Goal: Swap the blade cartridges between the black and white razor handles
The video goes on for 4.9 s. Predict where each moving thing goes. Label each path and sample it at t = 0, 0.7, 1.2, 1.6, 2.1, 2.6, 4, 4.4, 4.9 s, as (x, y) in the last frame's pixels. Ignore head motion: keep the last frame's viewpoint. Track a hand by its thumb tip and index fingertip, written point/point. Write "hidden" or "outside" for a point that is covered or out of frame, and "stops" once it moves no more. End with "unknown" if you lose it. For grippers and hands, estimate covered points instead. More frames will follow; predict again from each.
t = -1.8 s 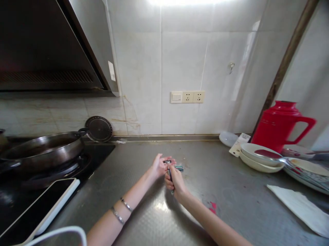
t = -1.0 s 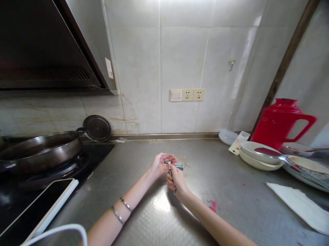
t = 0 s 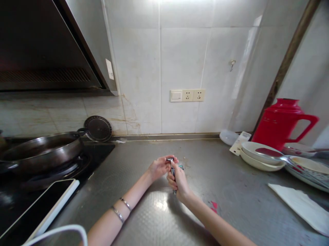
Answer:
black and silver razor handle: (173, 172) (178, 169) (180, 167) (179, 167) (180, 166) (179, 162) (163, 159) (164, 162) (163, 164)
teal razor blade cartridge: (170, 159) (164, 159) (157, 158) stops
white toothbrush: hidden (171, 175) (171, 175) (171, 175) (171, 175) (171, 175) (170, 171) (177, 152) (179, 152)
left hand: (167, 159)/(173, 157) (166, 164)/(167, 156) (160, 163)/(162, 155) (158, 162)/(160, 154) (159, 160)/(159, 154) (172, 164)/(173, 159) (166, 163)/(166, 162) (169, 167)/(168, 160) (166, 167)/(167, 166)
right hand: (172, 161)/(170, 170) (177, 158)/(174, 165) (179, 157)/(177, 163) (179, 157)/(176, 163) (179, 157)/(176, 161) (178, 156)/(177, 155) (172, 176)/(169, 170) (182, 157)/(177, 149) (191, 157)/(180, 150)

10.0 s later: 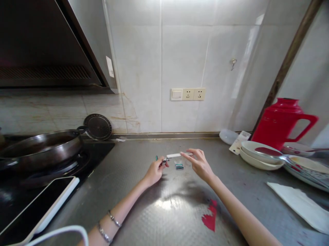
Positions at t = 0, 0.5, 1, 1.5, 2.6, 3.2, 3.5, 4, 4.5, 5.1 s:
white toothbrush: (181, 155) (183, 154) (179, 156) (180, 156) (180, 158) (181, 156) (184, 151) (186, 148) (184, 155) (176, 163)
left hand: (166, 166)/(168, 166) (165, 166)/(168, 166) (165, 167)/(169, 167) (165, 167)/(168, 167) (167, 168)/(169, 167) (167, 169)/(170, 168) (169, 169)/(170, 166) (172, 169)/(171, 162) (168, 159)/(165, 158) (165, 158)/(166, 166)
right hand: (193, 159)/(180, 154) (194, 159)/(182, 153) (192, 160)/(179, 155) (192, 160)/(180, 155) (191, 161)/(180, 155) (192, 159)/(180, 154) (195, 158)/(184, 150) (188, 154)/(184, 146) (182, 155)/(181, 157) (177, 161)/(176, 172)

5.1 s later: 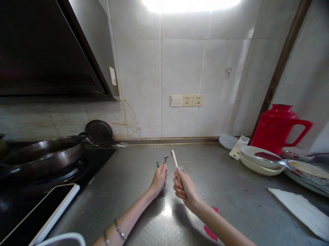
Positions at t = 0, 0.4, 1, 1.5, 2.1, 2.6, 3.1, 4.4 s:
white toothbrush: (177, 169) (178, 175) (177, 171) (180, 169) (177, 175) (177, 174) (175, 183) (176, 178)
right hand: (178, 167)/(177, 178) (179, 172)/(178, 186) (177, 167)/(177, 183) (179, 166)/(179, 181) (178, 170)/(177, 187) (178, 172)/(177, 189) (176, 177)/(177, 194) (178, 177)/(176, 192)

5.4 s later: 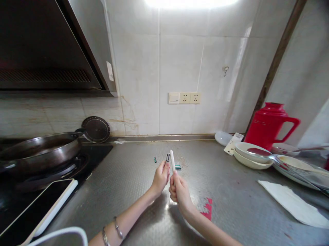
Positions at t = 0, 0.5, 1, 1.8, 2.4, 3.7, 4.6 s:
black and silver razor handle: (167, 163) (168, 163) (166, 164) (162, 161) (163, 161) (164, 164) (166, 173)
white toothbrush: (174, 172) (176, 172) (175, 174) (184, 171) (174, 165) (175, 168) (174, 169)
left hand: (169, 163)/(168, 170) (170, 164)/(169, 171) (167, 162)/(168, 171) (165, 159)/(165, 162) (164, 159)/(166, 165) (165, 160)/(167, 168) (165, 161)/(170, 172)
right hand: (175, 171)/(173, 184) (177, 172)/(176, 186) (176, 173)/(175, 190) (184, 168)/(179, 179) (176, 172)/(172, 160) (177, 179)/(173, 165) (175, 182)/(173, 166)

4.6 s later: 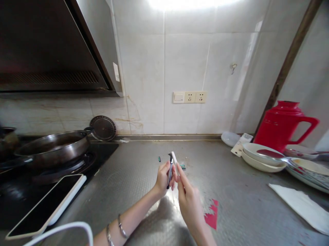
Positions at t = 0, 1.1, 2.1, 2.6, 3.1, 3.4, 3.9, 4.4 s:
black and silver razor handle: (170, 172) (165, 164) (165, 148) stops
white toothbrush: (178, 168) (179, 165) (174, 152) (169, 158) (171, 158) (173, 161) (176, 155) (172, 162)
left hand: (170, 160)/(175, 171) (166, 152)/(170, 163) (168, 145)/(167, 152) (168, 146)/(168, 151) unknown
right hand: (180, 180)/(177, 165) (183, 176)/(179, 162) (173, 152)/(172, 160) (169, 157)/(170, 167) (170, 158)/(169, 169) (173, 160)/(172, 170) (174, 157)/(173, 168) (171, 160)/(172, 171)

